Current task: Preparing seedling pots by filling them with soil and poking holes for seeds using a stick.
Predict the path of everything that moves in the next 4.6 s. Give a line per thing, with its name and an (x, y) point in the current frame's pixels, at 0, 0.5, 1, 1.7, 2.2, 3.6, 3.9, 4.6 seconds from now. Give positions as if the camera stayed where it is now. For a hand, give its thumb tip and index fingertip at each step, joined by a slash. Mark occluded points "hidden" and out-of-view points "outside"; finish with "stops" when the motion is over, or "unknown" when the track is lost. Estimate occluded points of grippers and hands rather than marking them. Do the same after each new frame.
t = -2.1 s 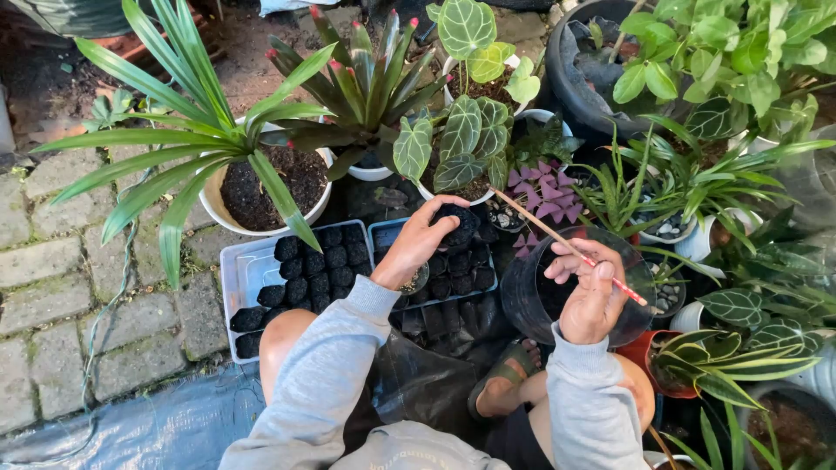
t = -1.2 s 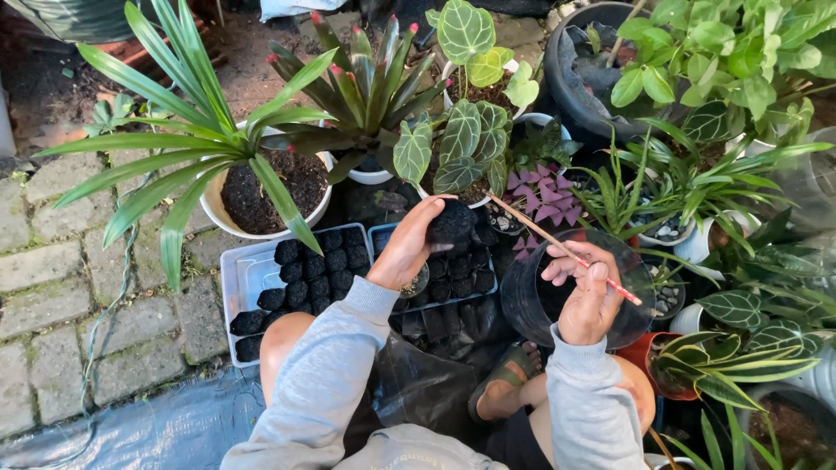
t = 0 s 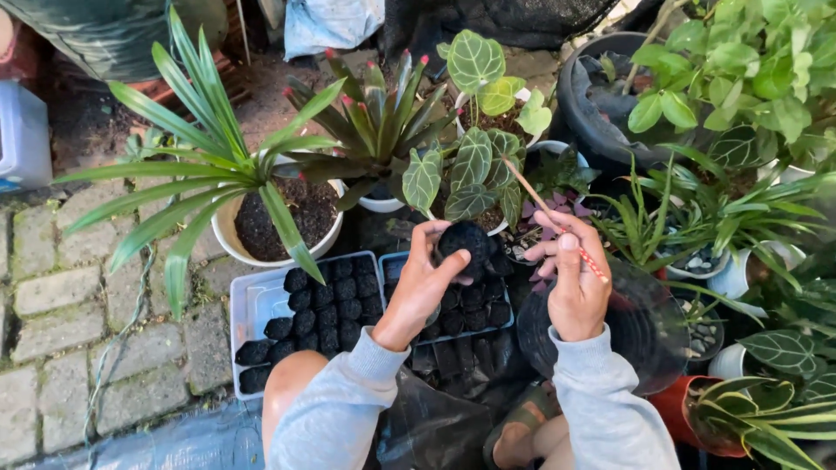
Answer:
wooden chopstick with red patterned end: (555, 219) (530, 228) (538, 234) (537, 232) (538, 232) (527, 234) (526, 235) (528, 228)
left hand: (470, 249)/(451, 225) (459, 243)/(458, 229) (464, 249)/(457, 237) (452, 245)/(464, 233) (468, 254)/(465, 233) (458, 255)/(469, 233) (463, 262)/(469, 233) (492, 284)/(468, 222)
right hand: (573, 234)/(553, 215) (539, 240)/(522, 227) (548, 247)/(529, 237) (545, 243)/(525, 233) (544, 242)/(525, 232) (537, 244)/(517, 235) stops

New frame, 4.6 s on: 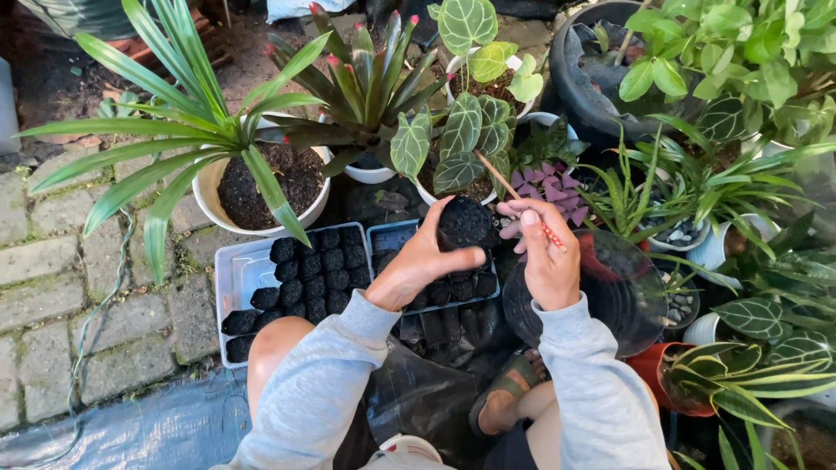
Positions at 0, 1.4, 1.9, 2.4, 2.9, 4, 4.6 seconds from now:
wooden chopstick with red patterned end: (521, 201) (504, 211) stops
small black soil-filled seedling bag: (465, 226) (485, 257) (482, 252) (486, 250) (485, 255) (489, 255) (483, 251)
left hand: (485, 256)/(461, 197) (493, 286)/(487, 227) (495, 286)/(486, 228) (499, 283)/(483, 226) (497, 286)/(492, 226) (500, 290)/(492, 228) (500, 281)/(487, 222)
right hand: (529, 211)/(510, 207) (476, 237)/(491, 212) (482, 238)/(496, 214) (494, 229)/(501, 210) (475, 255)/(492, 216) (482, 238)/(492, 215) (485, 239)/(497, 215)

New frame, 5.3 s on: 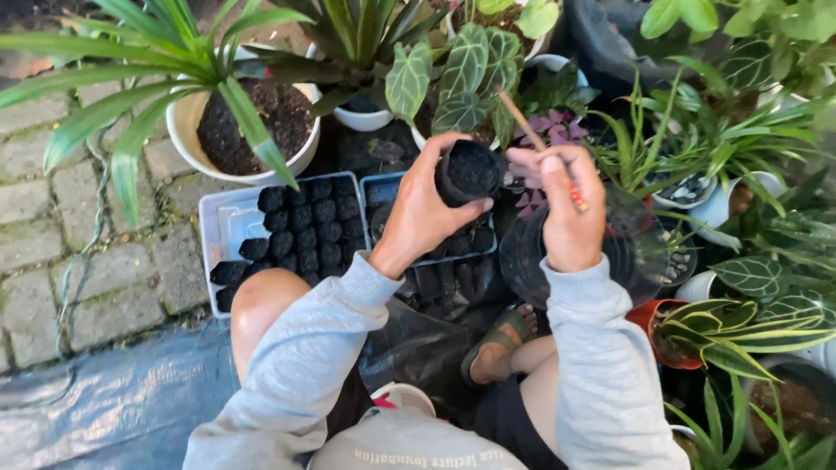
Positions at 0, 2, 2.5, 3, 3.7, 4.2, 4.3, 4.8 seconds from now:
wooden chopstick with red patterned end: (542, 151) hidden (556, 173) (616, 137) (629, 131) (670, 123) (666, 124) (602, 130)
small black soil-filled seedling bag: (469, 174) (233, 255) (223, 258) stops
small black soil-filled seedling bag: hidden hidden hidden hidden (480, 202) (574, 150) (592, 138) (554, 159)
left hand: (492, 207)/(467, 135) (226, 237)/(228, 232) (258, 255)/(257, 277) (428, 170)/(429, 152) (478, 190)/(479, 186) (558, 152)/(561, 149) (567, 143)/(572, 140) (526, 185)/(518, 115)

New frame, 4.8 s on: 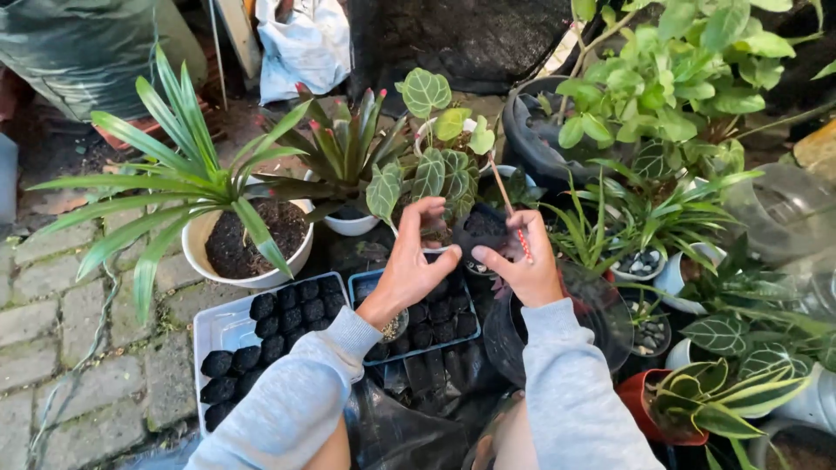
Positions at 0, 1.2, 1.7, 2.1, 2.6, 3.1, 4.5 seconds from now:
wooden chopstick with red patterned end: (511, 211) (452, 232) (460, 226) (442, 238) (456, 235) stops
small black soil-filled seedling bag: (482, 235) (431, 249) (433, 257) (431, 260) (431, 256) (432, 255) (424, 252)
left hand: (460, 254)/(446, 205) (448, 281)/(442, 220) (450, 291)/(444, 233) (447, 288)/(443, 234) (447, 286)/(439, 230) stops
right hand: (471, 253)/(505, 225) (438, 263)/(445, 259) (444, 262)/(453, 255) (425, 277)/(438, 262) (433, 272)/(449, 260) (430, 270)/(446, 256) (426, 278)/(443, 265)

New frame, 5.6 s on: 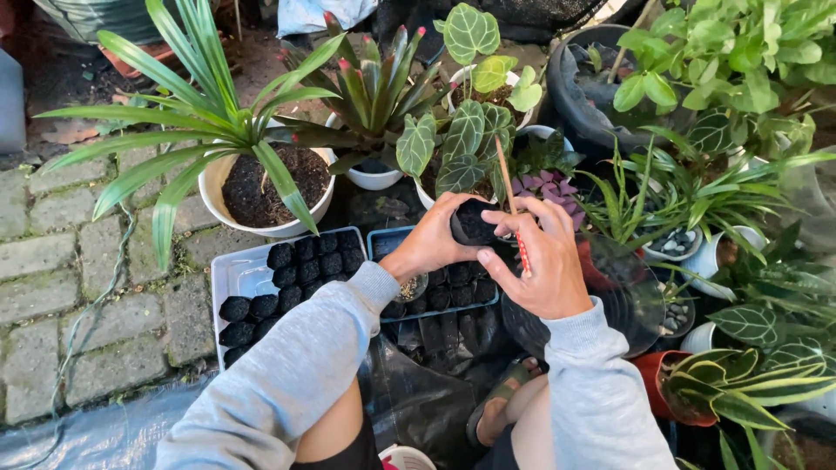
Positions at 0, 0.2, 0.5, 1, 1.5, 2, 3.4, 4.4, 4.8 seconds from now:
wooden chopstick with red patterned end: (512, 205) (511, 207) (510, 205) (501, 214) (500, 206) (491, 219) (496, 217) (520, 209) (576, 235)
left hand: (490, 257)/(489, 199) (488, 258)/(488, 198) (485, 267)/(490, 212) (486, 259)/(485, 200) (490, 266)/(491, 205) (488, 266)/(489, 206) (487, 267)/(491, 209) (486, 257)/(486, 201) (471, 252)/(467, 198)
right hand: (478, 254)/(499, 239) (476, 256)/(497, 238) (474, 255)/(496, 233) (467, 261)/(489, 238) (468, 258)/(487, 241) (462, 262)/(485, 247) (467, 258)/(488, 246) (503, 236)/(503, 229) (605, 231)/(564, 228)

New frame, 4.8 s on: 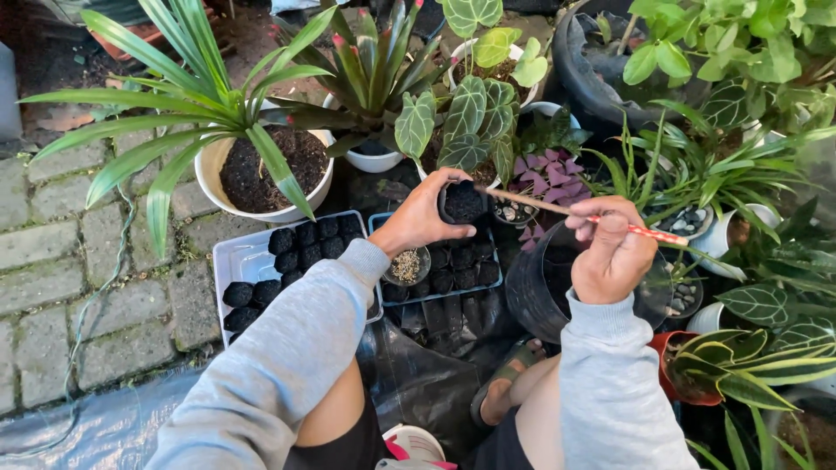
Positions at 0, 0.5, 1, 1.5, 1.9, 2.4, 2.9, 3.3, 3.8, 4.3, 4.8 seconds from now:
wooden chopstick with red patterned end: (581, 215) (551, 215) (529, 219) (536, 210) (529, 218) (525, 222) (524, 224) (580, 210) (583, 227) (470, 269) (454, 270)
small black soil-filled seedling bag: (462, 202) (466, 207) (467, 211) (472, 217) (471, 218) (471, 218) (470, 215) (463, 209) (461, 174) (473, 169) (468, 168)
left hand: (473, 235)/(469, 179) (475, 239)/(475, 183) (473, 245)/(474, 188) (475, 250)/(483, 195) (473, 252)/(484, 196) (473, 250)/(483, 194) (472, 247)/(480, 190) (467, 240)/(473, 184) (474, 200)/(454, 150) (486, 198)/(464, 145) (481, 195)/(459, 145)
right hand: (611, 211)/(569, 208) (567, 206)/(538, 214) (511, 215)/(506, 212) (516, 210)/(508, 207) (508, 218)/(503, 213) (504, 218)/(505, 216) (504, 220)/(508, 216) (553, 203)/(558, 199) (573, 222)/(573, 216) (461, 262)/(457, 259) (440, 264)/(437, 265)

